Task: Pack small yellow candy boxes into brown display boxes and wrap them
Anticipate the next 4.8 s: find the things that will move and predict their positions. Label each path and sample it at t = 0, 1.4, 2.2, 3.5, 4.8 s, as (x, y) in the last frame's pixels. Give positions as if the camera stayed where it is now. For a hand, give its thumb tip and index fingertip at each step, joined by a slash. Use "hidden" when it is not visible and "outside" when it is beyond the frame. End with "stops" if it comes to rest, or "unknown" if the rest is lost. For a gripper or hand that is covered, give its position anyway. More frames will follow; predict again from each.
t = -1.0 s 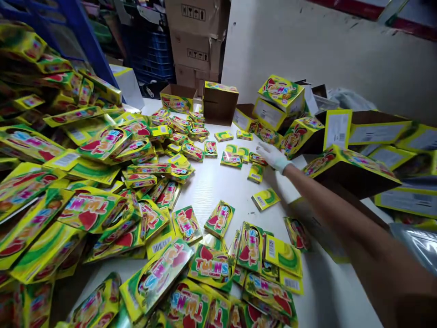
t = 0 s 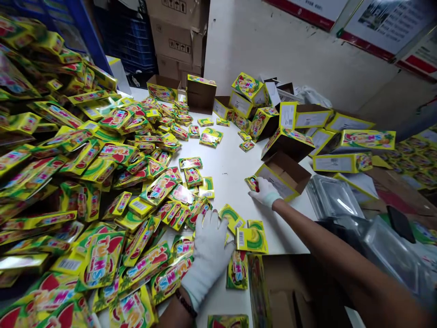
small yellow candy box: (253, 184) (279, 326) outside stops
small yellow candy box: hidden outside (274, 294) (265, 292) (265, 292)
small yellow candy box: (237, 270) (237, 270) (245, 260) (256, 264) (264, 266)
small yellow candy box: (252, 238) (252, 238) (252, 238) (252, 238) outside
left hand: (229, 237)/(227, 220) outside (252, 275)/(241, 254) (276, 294)/(277, 290) (167, 317)/(176, 275)
right hand: (250, 191)/(256, 181) outside/(277, 306) (283, 284)/(275, 278) (270, 269)/(260, 264) outside/(295, 319)

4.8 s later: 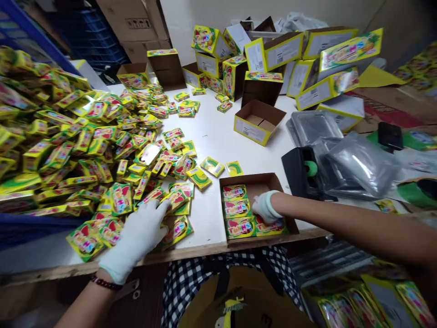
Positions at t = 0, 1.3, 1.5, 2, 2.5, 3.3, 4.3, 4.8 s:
small yellow candy box: (178, 230) (183, 226) (183, 225) (233, 200) hidden hidden hidden hidden
small yellow candy box: hidden (175, 205) (175, 205) (175, 205) (175, 205) (175, 205) (181, 205) (193, 210)
left hand: (162, 222)/(167, 205) (174, 234)/(180, 222) (180, 233)/(182, 215) (229, 209)/(230, 180) (255, 219)/(246, 210) (247, 221)/(243, 218) (171, 213)/(185, 196) (196, 229)/(187, 208)

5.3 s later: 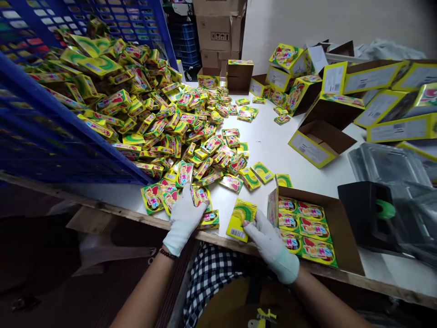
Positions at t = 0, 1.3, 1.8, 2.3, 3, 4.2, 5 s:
small yellow candy box: (241, 220) (232, 230) (221, 229) hidden hidden hidden hidden
stack of yellow candy boxes: hidden hidden hidden (232, 214) (225, 216) (297, 234) (292, 241)
left hand: (204, 200)/(187, 185) (203, 220)/(209, 208) (206, 200)/(210, 201) (201, 196)/(196, 185) (207, 195)/(211, 188) (284, 227)/(277, 210) (233, 189)/(236, 183)
right hand: (245, 222)/(240, 215) (246, 235)/(236, 225) (232, 234)/(221, 219) (229, 219)/(236, 202) (230, 230)/(227, 211) (295, 232)/(285, 232) (285, 225)/(281, 231)

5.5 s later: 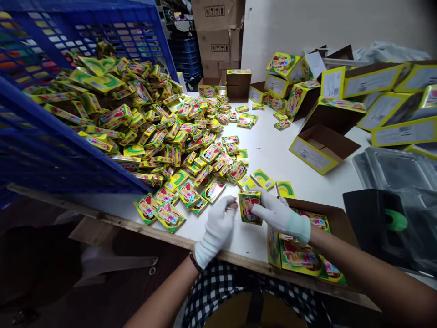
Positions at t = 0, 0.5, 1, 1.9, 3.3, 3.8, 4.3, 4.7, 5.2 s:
stack of yellow candy boxes: (250, 207) (236, 204) (225, 215) (228, 227) (295, 225) (290, 228) stops
stack of yellow candy boxes: hidden hidden hidden hidden hidden hidden (261, 177) (269, 171) (249, 184)
left hand: (235, 205)/(234, 199) (218, 201)/(219, 195) (199, 203)/(183, 182) (196, 209)/(196, 203) (303, 262)/(275, 218) (262, 206)/(261, 192) (243, 185)/(242, 184) (232, 185)/(233, 182) (236, 176)/(236, 163)
right hand: (252, 207)/(247, 195) (233, 202)/(236, 204) (234, 218)/(220, 203) (236, 241)/(223, 217) (294, 224)/(280, 221) (273, 215)/(277, 222) (261, 181)/(264, 175) (270, 171)/(272, 172) (255, 181)/(249, 178)

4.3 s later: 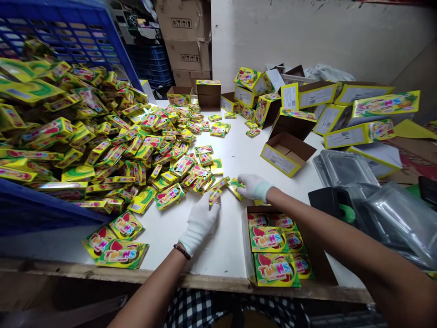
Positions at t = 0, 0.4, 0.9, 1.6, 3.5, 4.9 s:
brown and yellow display box: (283, 248) (283, 248) (283, 248) (283, 248) (283, 248) (277, 240)
stack of yellow candy boxes: (236, 189) (243, 181) (225, 197) (225, 187) (236, 184) (262, 210)
left hand: (218, 200)/(217, 198) (205, 203)/(207, 199) (211, 190)/(210, 176) (199, 176)/(205, 172) (226, 184)/(225, 176) (249, 224)/(240, 204)
right hand: (237, 192)/(239, 186) (244, 182)/(246, 183) (231, 193)/(224, 190) (224, 195)/(223, 187) (238, 194)/(232, 173) (280, 204)/(275, 205)

